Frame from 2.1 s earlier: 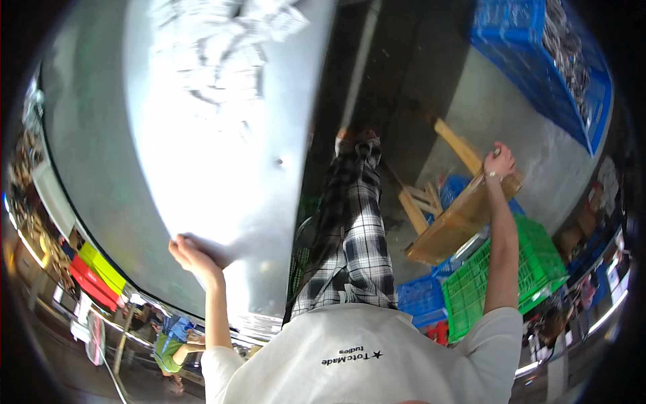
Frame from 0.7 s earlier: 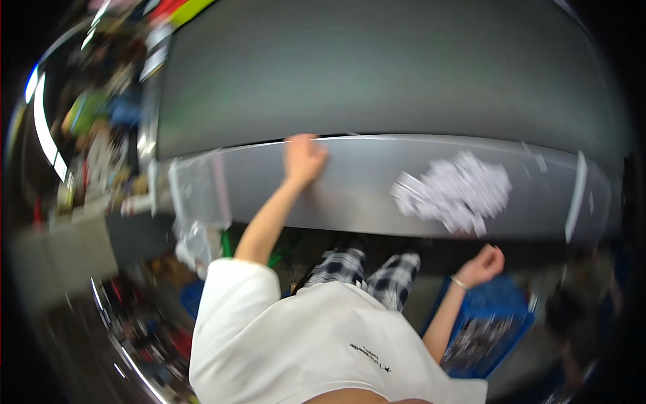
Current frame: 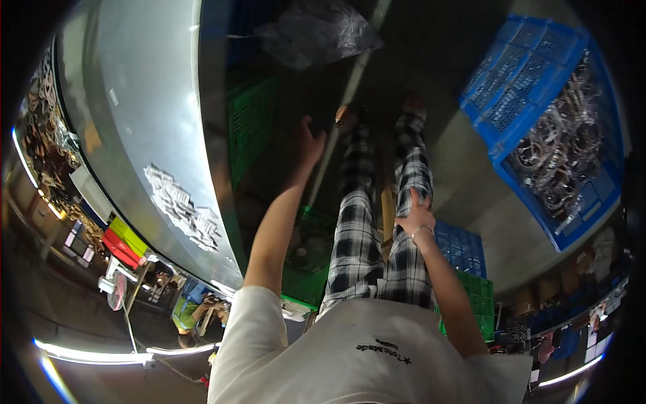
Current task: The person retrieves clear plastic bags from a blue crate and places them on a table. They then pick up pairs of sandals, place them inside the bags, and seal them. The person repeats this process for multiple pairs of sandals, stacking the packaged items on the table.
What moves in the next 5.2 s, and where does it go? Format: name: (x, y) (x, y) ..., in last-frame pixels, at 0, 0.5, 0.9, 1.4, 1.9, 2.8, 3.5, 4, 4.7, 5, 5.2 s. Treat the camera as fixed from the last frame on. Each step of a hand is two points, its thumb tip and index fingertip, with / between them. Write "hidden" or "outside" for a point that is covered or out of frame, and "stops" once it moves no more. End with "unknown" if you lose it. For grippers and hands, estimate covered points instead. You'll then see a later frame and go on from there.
blue crate with a tied strap: (242, 25) (242, 25) (228, 29) (230, 45) (277, 54) (300, 69) stops
thick stack of clear plastic bags: hidden hidden hidden (232, 34) (232, 34) (232, 34) (286, 38) (285, 46) (296, 49) stops
left hand: (323, 131)/(307, 117) (227, 106)/(199, 115) (213, 48)/(186, 45) (249, 54)/(238, 56) (334, 76)/(322, 76) (275, 66)/(267, 66) (254, 47)/(244, 47) (261, 36)/(267, 37) (280, 31)/(278, 33) (283, 28)/(284, 32) (286, 28)/(289, 39)
right hand: (398, 219)/(415, 187) (398, 219)/(415, 193) (400, 221)/(417, 195) (400, 217)/(416, 190) (402, 213)/(419, 185) (267, 71)/(274, 60) (285, 41)/(315, 33) (287, 44)/(307, 38) (305, 32)/(310, 34) (306, 30)/(316, 33) (305, 28)/(315, 33)

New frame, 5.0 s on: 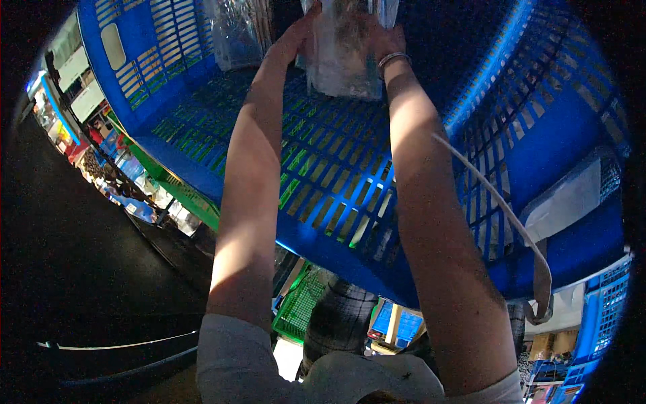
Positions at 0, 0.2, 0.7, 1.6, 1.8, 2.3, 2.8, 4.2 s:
thick stack of clear plastic bags: (346, 48) (344, 49) (324, 64) (289, 364) outside hidden hidden hidden
left hand: (310, 6)/(315, 12) (315, 7)/(324, 26) (276, 20)/(285, 38) (222, 329)/(288, 301) outside unknown
right hand: (357, 12)/(376, 18) (356, 8)/(376, 18) (330, 13)/(378, 26) outside/(411, 386) outside unknown

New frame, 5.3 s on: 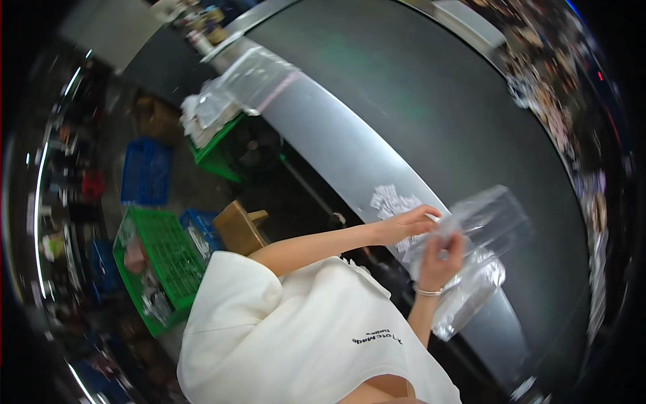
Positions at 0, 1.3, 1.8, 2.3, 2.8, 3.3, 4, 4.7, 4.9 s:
thin stack of clear bags with white headers: (482, 227) (223, 75) (254, 80) (259, 85) (261, 87) (265, 90) (262, 80) (296, 73) (296, 75)
left hand: (430, 230)/(437, 224) (216, 59)/(216, 60) (235, 73)/(237, 75) (243, 72)/(241, 69) (248, 73)/(248, 66) (254, 77)/(252, 66) (243, 65)/(246, 64) (265, 73)/(267, 71) (266, 72)/(268, 73)
right hand: (434, 238)/(449, 231) (259, 72)/(264, 76) (286, 93)/(291, 92) (288, 100)/(306, 105) (287, 101)/(305, 107) (290, 102)/(308, 106) (294, 95)/(299, 101) (329, 98)/(333, 99) (335, 91)/(340, 91)

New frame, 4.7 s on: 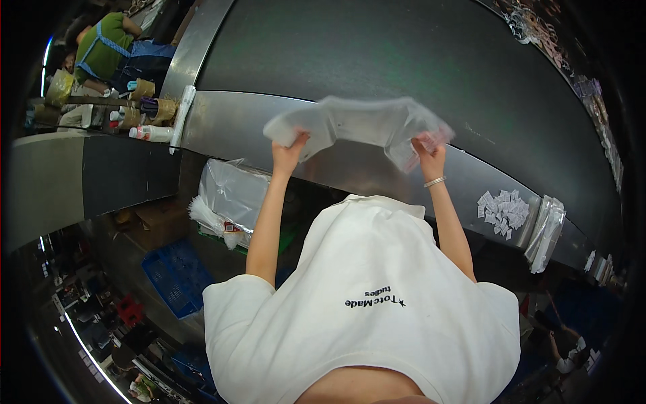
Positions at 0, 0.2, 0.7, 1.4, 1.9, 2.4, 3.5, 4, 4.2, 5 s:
thin stack of clear bags with white headers: (358, 123) (361, 126) (348, 150) (344, 151) (329, 160) (304, 192) (198, 244) (209, 272) (207, 270) (182, 208)
rubber band: hidden hidden hidden hidden hidden hidden (204, 107) (202, 101) (192, 119) (151, 197)
left hand: (305, 136)/(304, 131) (306, 134)/(303, 131) (320, 150)/(317, 148) (314, 148)/(316, 147) (322, 159)/(316, 155) (294, 201)/(285, 190) (193, 248)/(188, 234) (207, 276)/(201, 255) (202, 272)/(197, 248) (191, 209)/(178, 202)
right hand: (415, 139)/(417, 137) (419, 129)/(422, 126) (381, 133)/(382, 138) (376, 148)/(384, 142) (368, 166)/(376, 160) (349, 206)/(340, 197) (215, 107)/(219, 98) (206, 105)/(209, 100) (195, 114)/(194, 111) (150, 201)/(147, 185)

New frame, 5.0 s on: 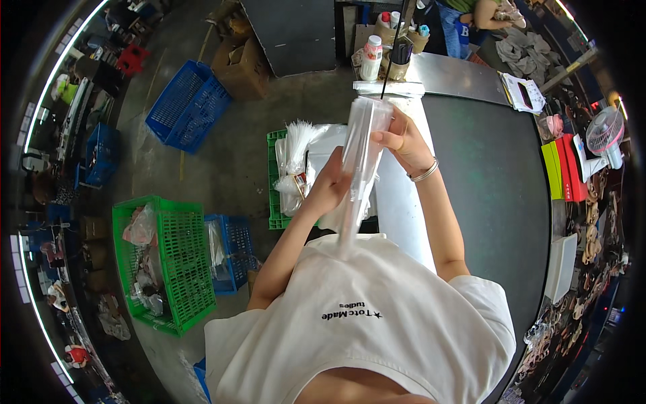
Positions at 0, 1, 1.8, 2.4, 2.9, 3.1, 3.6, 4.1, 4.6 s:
thin stack of clear bags with white headers: (360, 167) (368, 188) (352, 187) (373, 183) (318, 208) (293, 228) (273, 267) (273, 269) (262, 271)
rubber band: (376, 131) (391, 148) hidden hidden hidden hidden hidden hidden hidden
left hand: (358, 175)/(357, 151) (370, 210)/(363, 174) (348, 181)/(351, 189) (316, 184)/(320, 188) (325, 228)/(307, 217) (305, 233)/(288, 229) (283, 265)/(270, 269) (282, 267)/(271, 270) (273, 269)/(265, 263)
right hand: (373, 132)/(371, 107) (376, 151)/(386, 136) (347, 176)/(355, 167) (394, 158)/(406, 155) (383, 126)/(387, 116) (404, 98)/(405, 82) (399, 92)/(399, 80) (406, 84)/(406, 70) (417, 90)/(414, 79)

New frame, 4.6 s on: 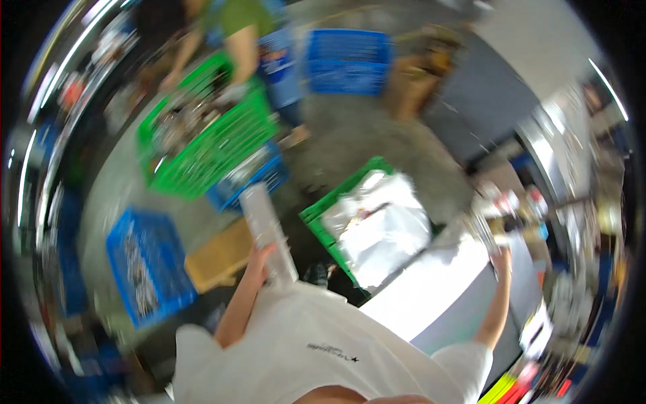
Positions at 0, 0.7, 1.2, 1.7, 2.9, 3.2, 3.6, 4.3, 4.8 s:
thin stack of clear bags with white headers: (268, 234) (272, 219) (286, 220) (250, 234) (247, 253) (256, 247) (277, 261) (285, 279) (294, 308)
rolled bundle of clear plastic bags: (488, 242) (483, 314) (314, 208) (234, 229) (219, 247) (243, 250) (272, 272) (286, 293) (294, 326)
left hand: (277, 243)/(276, 231) (283, 232)/(272, 219) (291, 237)/(284, 217) (257, 254)/(256, 231) (243, 278)/(254, 263) (248, 288)/(259, 270) (260, 298)/(268, 288) (275, 312)/(280, 302) (282, 324)/(287, 310)
right hand: (492, 256)/(499, 247) (482, 303)/(478, 303) (322, 231)/(327, 220) (265, 238)/(273, 222) (230, 242)/(245, 235) (241, 245)/(254, 241) (258, 264)/(273, 260) (263, 288)/(277, 282) (281, 311)/(321, 287)

